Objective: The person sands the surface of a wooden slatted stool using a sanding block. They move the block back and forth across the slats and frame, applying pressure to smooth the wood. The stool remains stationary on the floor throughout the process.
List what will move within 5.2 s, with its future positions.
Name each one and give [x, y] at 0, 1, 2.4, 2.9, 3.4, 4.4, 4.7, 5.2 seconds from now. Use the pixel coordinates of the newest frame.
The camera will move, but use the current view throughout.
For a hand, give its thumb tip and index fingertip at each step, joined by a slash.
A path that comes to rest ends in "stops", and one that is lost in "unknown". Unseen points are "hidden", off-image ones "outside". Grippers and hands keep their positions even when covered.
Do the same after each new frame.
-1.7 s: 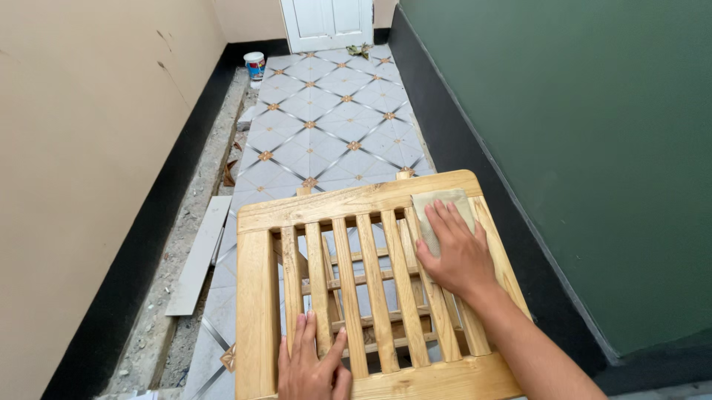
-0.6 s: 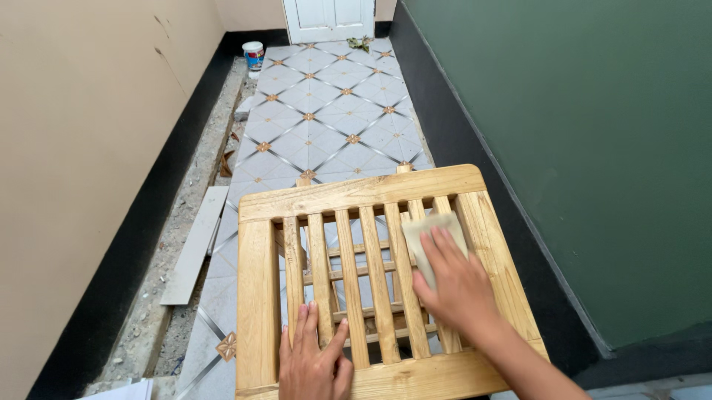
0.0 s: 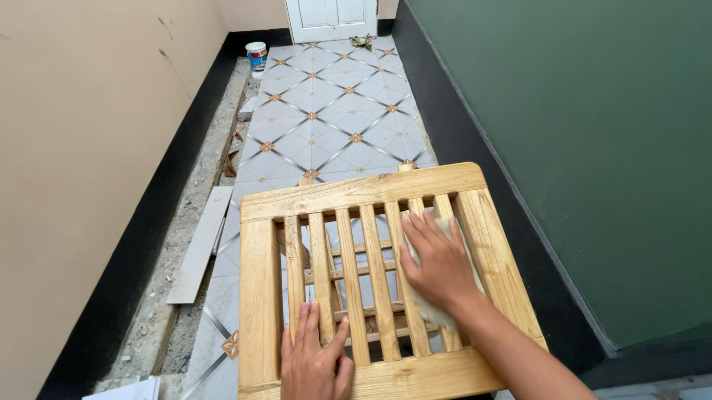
folded beige sanding cloth: [441, 269] [413, 243] [438, 228] [461, 256] [475, 272] [444, 240] [440, 297] [465, 263]
right hand: [401, 246]/[407, 216] [397, 282]/[402, 241] [427, 253]/[427, 219] [461, 278]/[461, 243] [472, 291]/[463, 250] [412, 266]/[412, 227] [411, 316]/[407, 273] [429, 276]/[431, 236]

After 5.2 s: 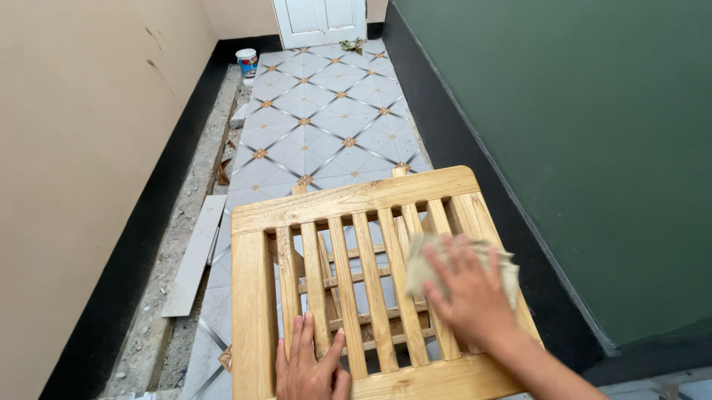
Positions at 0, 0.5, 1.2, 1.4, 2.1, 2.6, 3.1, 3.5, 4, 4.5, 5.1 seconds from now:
folded beige sanding cloth: [461, 270] [465, 235] [396, 248] [392, 208] [504, 306] [460, 352] [442, 364] [423, 314] [420, 302] [432, 270] [398, 279]
left hand: [335, 370]/[340, 329] [337, 367]/[342, 327] [339, 367]/[344, 328] [335, 363]/[341, 329] [334, 366]/[339, 324] [327, 370]/[335, 325] [338, 360]/[340, 324] [337, 358]/[338, 329] [338, 359]/[339, 334] [337, 357]/[337, 333] [330, 353]/[318, 321]
right hand: [424, 283]/[425, 242] [426, 246]/[432, 210] [365, 267]/[365, 228] [360, 219]/[364, 188] [469, 324]/[471, 280] [433, 381]/[425, 330] outside/[402, 353] [392, 346]/[388, 299] [385, 329]/[385, 282] [393, 286]/[398, 247] [360, 300]/[367, 258]

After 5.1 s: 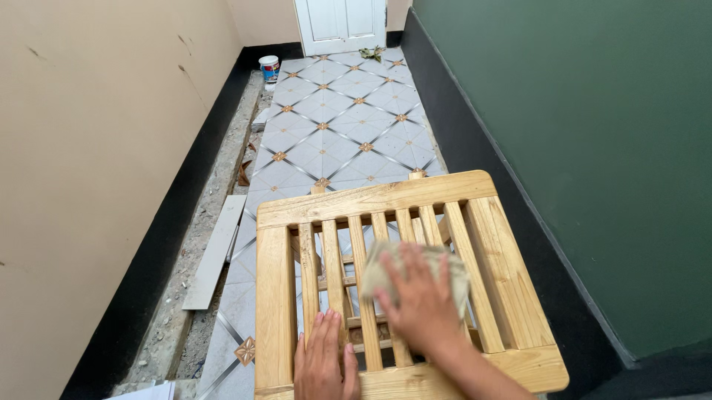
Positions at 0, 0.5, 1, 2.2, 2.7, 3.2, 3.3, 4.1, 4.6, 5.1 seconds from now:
folded beige sanding cloth: [414, 277] [429, 265] [433, 247] [401, 232] [378, 236] [363, 251] [382, 222] [318, 234] [294, 242] [285, 270]
left hand: [345, 346]/[334, 315] [348, 347]/[343, 321] [352, 352]/[348, 322] [353, 350]/[349, 327] [347, 356]/[348, 326] [349, 356]/[345, 328] [351, 356]/[346, 328] [348, 358]/[346, 327] [352, 356]/[352, 329] [336, 351]/[337, 337]
right hand: [376, 295]/[383, 256] [389, 280]/[397, 243] [397, 261]/[405, 225] [371, 251]/[370, 218] [351, 260]/[347, 228] [336, 278]/[329, 243] [349, 236]/[352, 206] [287, 256]/[285, 224] [264, 266]/[259, 235] [255, 300]/[249, 264]

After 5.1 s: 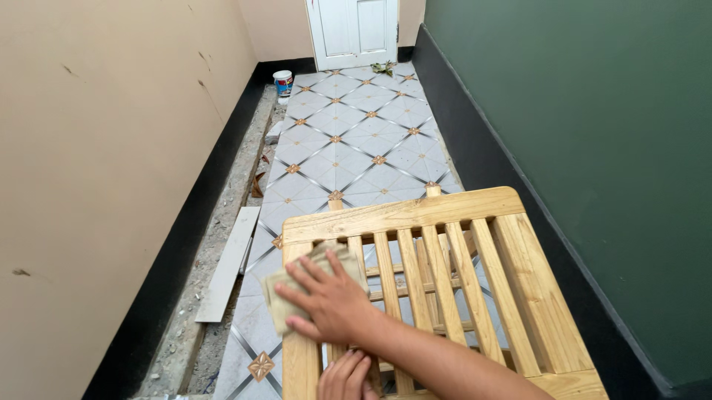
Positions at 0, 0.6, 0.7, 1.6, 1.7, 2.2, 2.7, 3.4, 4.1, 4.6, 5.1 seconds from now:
folded beige sanding cloth: [315, 287] [353, 370] [365, 383] [423, 358] [419, 381] [460, 370] [483, 367] [498, 361] [478, 339] [480, 344] [480, 356]
left hand: [363, 370]/[365, 356] [310, 348]/[305, 322] [311, 333]/[304, 308] [322, 337]/[287, 309] [322, 337]/[294, 318] [315, 340]/[289, 318] [315, 342]/[283, 317] [316, 342]/[285, 314] [316, 345]/[293, 311] [317, 340]/[305, 312] [317, 341]/[305, 313]
right hand: [286, 318]/[278, 280] outside/[304, 391] outside [393, 391]/[388, 342] outside/[376, 379] outside/[416, 363] outside/[442, 354] [462, 387]/[460, 337] [441, 367]/[440, 322] [443, 372]/[446, 325] [445, 382]/[444, 334]

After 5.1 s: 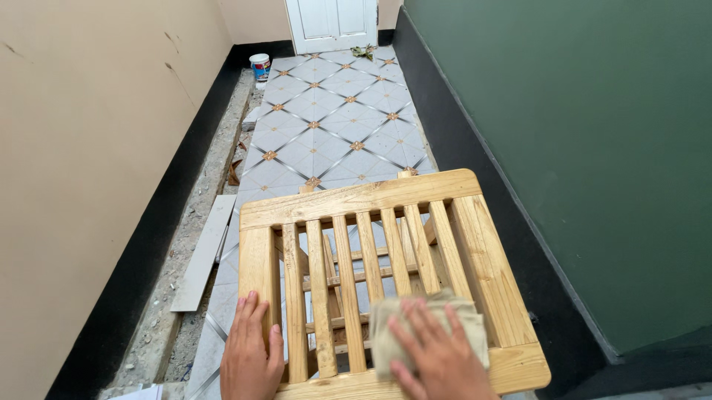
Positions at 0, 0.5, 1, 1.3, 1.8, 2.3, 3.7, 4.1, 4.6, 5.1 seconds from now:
folded beige sanding cloth: [428, 334] [437, 349] [474, 347] [466, 337] [478, 348] [476, 342] [478, 284] [470, 271] [479, 286] [434, 285]
left hand: [273, 327]/[262, 301] [274, 328]/[263, 301] [273, 331]/[266, 307] [272, 332]/[267, 309] [272, 331]/[267, 311] [276, 332]/[268, 313] [276, 333]/[272, 316] stops
right hand: [395, 361]/[396, 316] [407, 379]/[406, 329] [437, 375]/[435, 326] [431, 361]/[433, 315] [445, 371]/[445, 323] [444, 362]/[445, 317] [443, 300]/[446, 257] [437, 286]/[442, 246] [439, 317]/[451, 265] [418, 292]/[432, 246]

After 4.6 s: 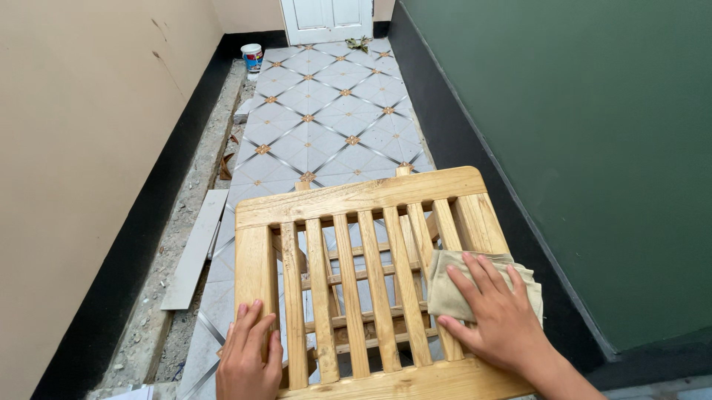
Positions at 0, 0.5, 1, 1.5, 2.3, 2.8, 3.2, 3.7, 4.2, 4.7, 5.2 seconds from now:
folded beige sanding cloth: [484, 289] [437, 288] [413, 299] [424, 301] [422, 299] [424, 294] [452, 241] [477, 207] [484, 236] [448, 274] [445, 218]
left hand: [274, 334]/[270, 317] [272, 335]/[273, 318] [423, 341]/[405, 296] [425, 339]/[419, 299] [424, 337]/[417, 297] [420, 336]/[397, 290] [408, 330]/[399, 294] [414, 329]/[398, 294] [427, 338]/[413, 296] [419, 335]/[416, 297] [418, 333]/[413, 296]
right hand: [442, 320]/[455, 267] [421, 294]/[436, 248] [422, 291]/[426, 261] [448, 226]/[445, 212] [467, 229]/[463, 220] [421, 326]/[412, 287] [424, 269]/[432, 223] [456, 236]/[463, 191] [469, 272]/[468, 231] [434, 298]/[427, 256] [431, 230]/[426, 194]

